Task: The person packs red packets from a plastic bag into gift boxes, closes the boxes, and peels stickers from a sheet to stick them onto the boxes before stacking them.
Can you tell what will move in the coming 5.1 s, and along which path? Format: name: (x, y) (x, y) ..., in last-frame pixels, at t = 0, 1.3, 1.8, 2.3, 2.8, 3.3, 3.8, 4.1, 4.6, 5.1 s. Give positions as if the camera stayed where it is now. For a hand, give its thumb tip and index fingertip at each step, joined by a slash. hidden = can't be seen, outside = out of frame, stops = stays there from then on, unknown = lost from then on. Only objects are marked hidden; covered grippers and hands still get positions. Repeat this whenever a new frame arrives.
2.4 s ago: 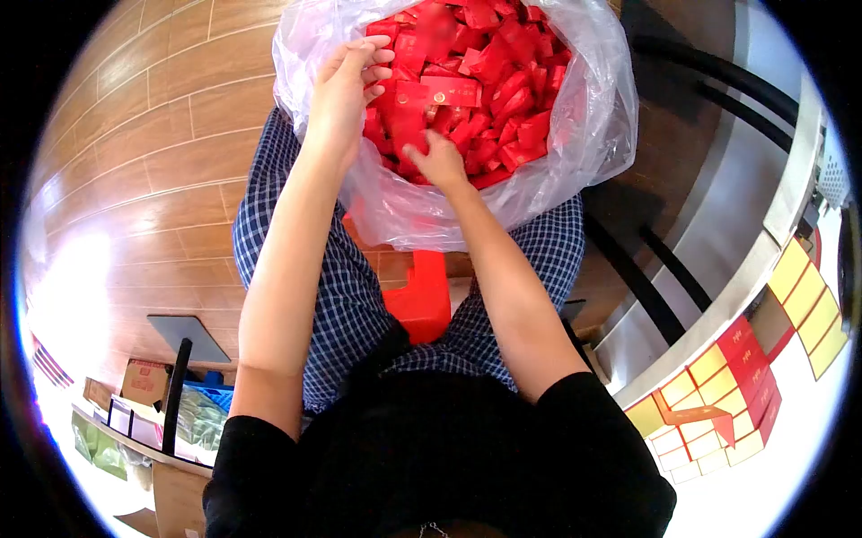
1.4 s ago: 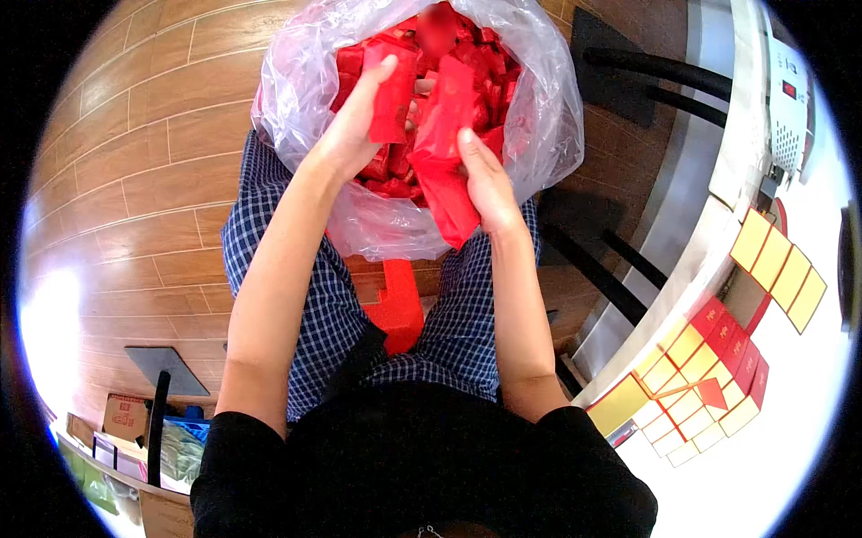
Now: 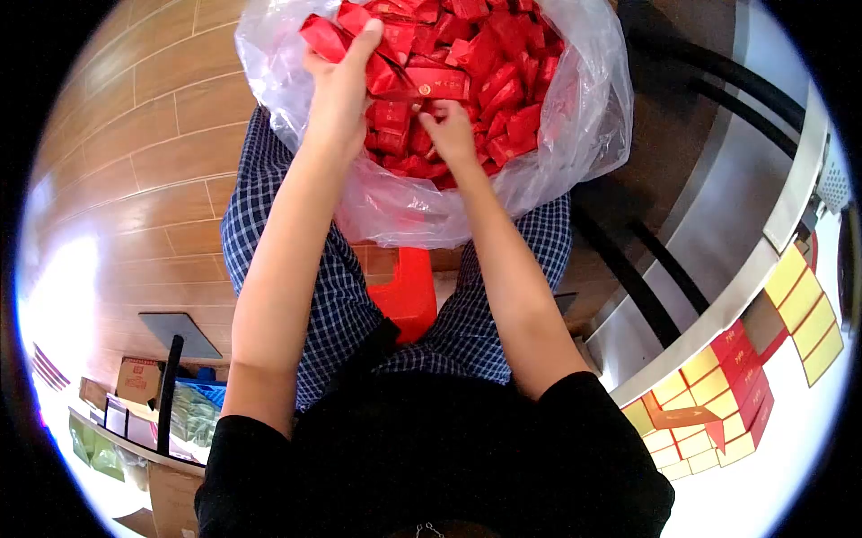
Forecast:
bunch of red packets: (353, 56) (516, 411) (608, 469) (645, 467) (628, 444) (620, 436) (624, 419) (626, 435) (627, 465) hidden
left hand: (379, 31)/(337, 38) (514, 391)/(549, 348) (616, 486)/(641, 446) (646, 476)/(680, 453) (651, 444)/(657, 431) (651, 425)/(660, 425) (624, 446)/(652, 424) (617, 457)/(649, 430) (612, 441)/(626, 427) (437, 73)/(472, 60)
right hand: (420, 115)/(436, 102) (470, 458)/(556, 421) (580, 503)/(595, 507) (657, 477)/(672, 460) (654, 446)/(657, 427) (643, 431)/(665, 423) (647, 429)/(646, 407) (642, 428)/(645, 408) (639, 469)/(652, 463) (487, 167)/(498, 156)

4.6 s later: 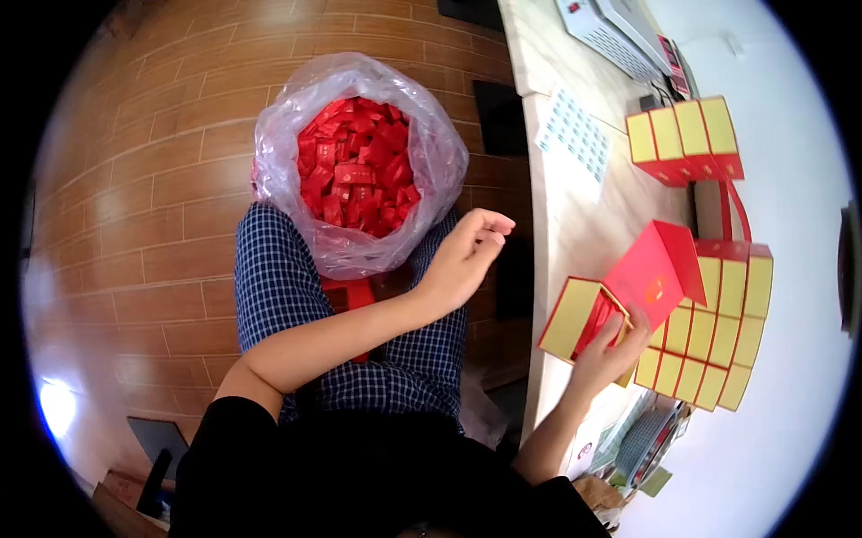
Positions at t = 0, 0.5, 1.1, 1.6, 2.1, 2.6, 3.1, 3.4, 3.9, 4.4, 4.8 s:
bunch of red packets: hidden hidden hidden (353, 131) (346, 129) (346, 131) (344, 125) (340, 121) (321, 124) (324, 126) (354, 143)
left hand: (499, 236)/(508, 228) (327, 110)/(337, 104) (325, 109)/(335, 108) (362, 122)/(335, 124) (340, 102)/(356, 112) (348, 108)/(338, 123) (355, 111)/(349, 123) (342, 102)/(333, 111) (329, 111)/(308, 119) (331, 112)/(318, 118) (352, 121)/(342, 139)
right hand: (615, 312)/(629, 304) (387, 198)/(395, 194) (391, 178)/(426, 166) (364, 155)/(369, 138) (399, 132)/(401, 124) (365, 122)/(368, 117) (349, 144)/(344, 133) (367, 128)/(366, 142) (373, 138)/(373, 144) (354, 190)/(357, 165) (358, 168)/(359, 139)

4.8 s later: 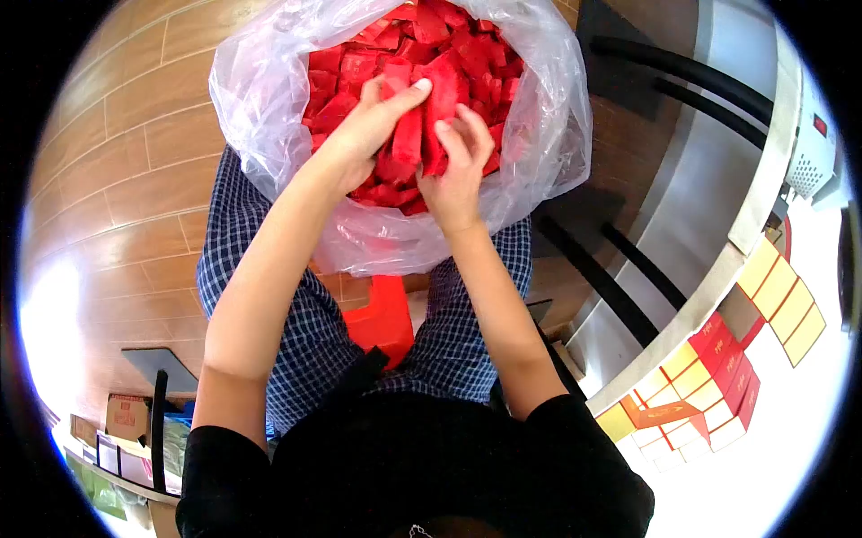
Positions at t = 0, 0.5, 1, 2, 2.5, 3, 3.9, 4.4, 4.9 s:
bunch of red packets: (422, 114) (432, 114) (434, 120) (437, 126) (472, 371) (607, 496) (612, 431) (605, 429) (607, 419)
left hand: (431, 85)/(393, 80) (457, 127)/(419, 67) (460, 139)/(427, 63) (463, 115)/(407, 68) (499, 399)/(485, 327) (613, 501)/(645, 486) (636, 434)/(639, 420) (629, 427)/(644, 424) (606, 460)/(633, 431)
right hand: (418, 152)/(436, 123) (456, 114)/(479, 62) (471, 85)/(464, 70) (490, 154)/(478, 132) (506, 386)/(504, 341) (620, 500)/(639, 485) (633, 434)/(637, 416) (622, 427)/(641, 419) (627, 429)/(620, 413)

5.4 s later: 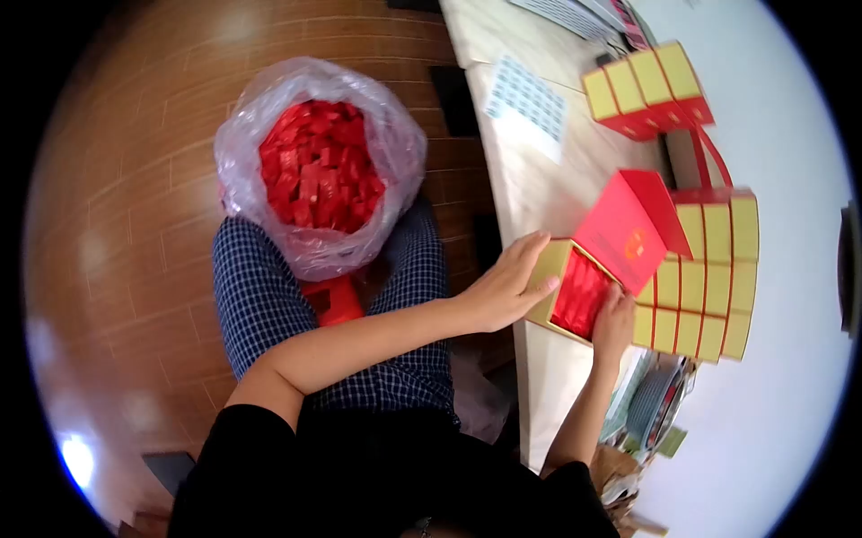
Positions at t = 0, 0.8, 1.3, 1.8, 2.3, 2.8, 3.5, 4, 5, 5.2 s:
bunch of red packets: hidden hidden hidden (316, 130) (303, 126) (300, 130) (282, 129) (281, 123) (288, 130) (275, 133)
left hand: (553, 281)/(543, 233) (282, 116)/(292, 113) (284, 118)/(296, 117) (315, 145)/(305, 134) (304, 126)/(306, 127) (294, 109)/(299, 124) (279, 109)/(279, 118) (283, 107)/(269, 122) (293, 118)/(284, 119) (278, 118)/(272, 129)
right hand: (615, 286)/(623, 285) (353, 196)/(366, 176) (367, 183)/(384, 176) (320, 139)/(323, 127) (347, 113)/(348, 109) (311, 131)/(314, 139) (296, 141)/(300, 128) (296, 133)/(297, 128) (331, 104)/(329, 106) (341, 161)/(350, 165)

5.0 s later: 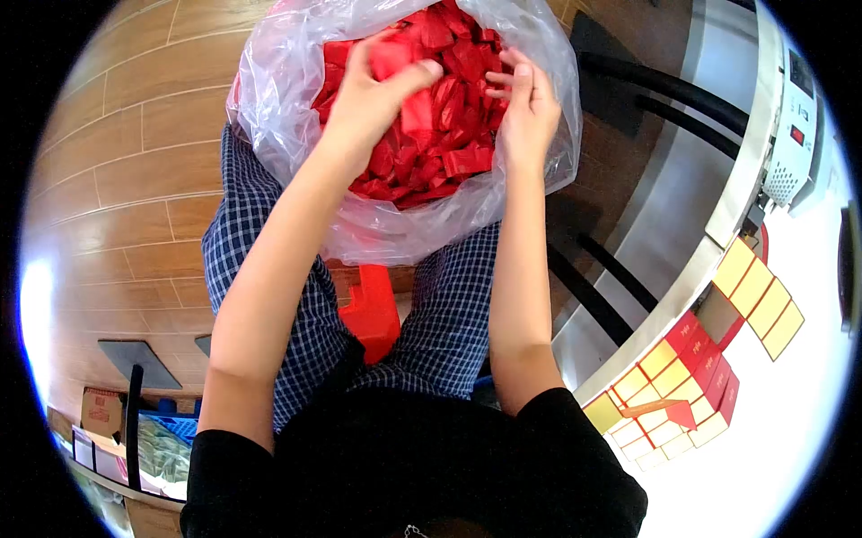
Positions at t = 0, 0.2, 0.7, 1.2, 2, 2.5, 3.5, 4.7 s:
bunch of red packets: (407, 83) (376, 68) (386, 74) (443, 100) (400, 72) (474, 168) (617, 469) (599, 430)
left hand: (433, 73)/(404, 46) (397, 47)/(369, 49) (406, 51)/(380, 51) (454, 80)/(432, 69) (417, 48)/(384, 45) (513, 180)/(475, 113) (619, 481)/(640, 454) (623, 429)/(621, 413)
right hand: (505, 69)/(495, 64) (443, 107)/(447, 109) (426, 145)/(438, 123) (502, 72)/(448, 72) (381, 151)/(396, 151) (518, 178)/(502, 161) (633, 476)/(642, 460) (622, 432)/(616, 420)

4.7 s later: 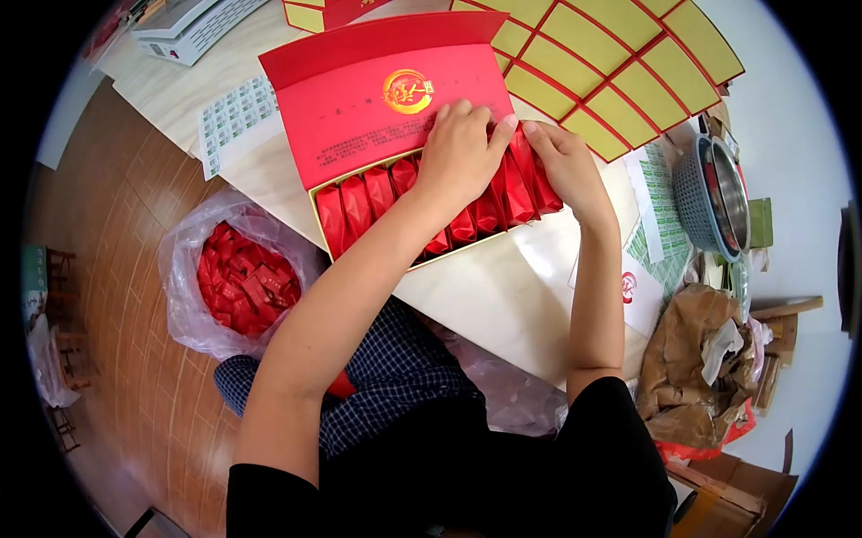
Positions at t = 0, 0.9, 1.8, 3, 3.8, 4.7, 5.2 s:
bunch of red packets: (519, 178) (488, 183) (482, 170) hidden hidden hidden hidden
red packet: hidden hidden hidden (223, 281) (193, 295) (200, 301) (195, 336)
left hand: (514, 123)/(484, 130) (363, 126)/(370, 106) (211, 272)/(207, 251) (175, 310)/(182, 304) (201, 299)/(199, 288) (198, 301)/(207, 281) (184, 336)/(194, 320)
right hand: (529, 122)/(520, 136) (493, 156)/(509, 166) (468, 145)/(499, 112) (224, 272)/(225, 270) (183, 290)/(181, 287) (195, 296)/(192, 293) (207, 333)/(210, 330)

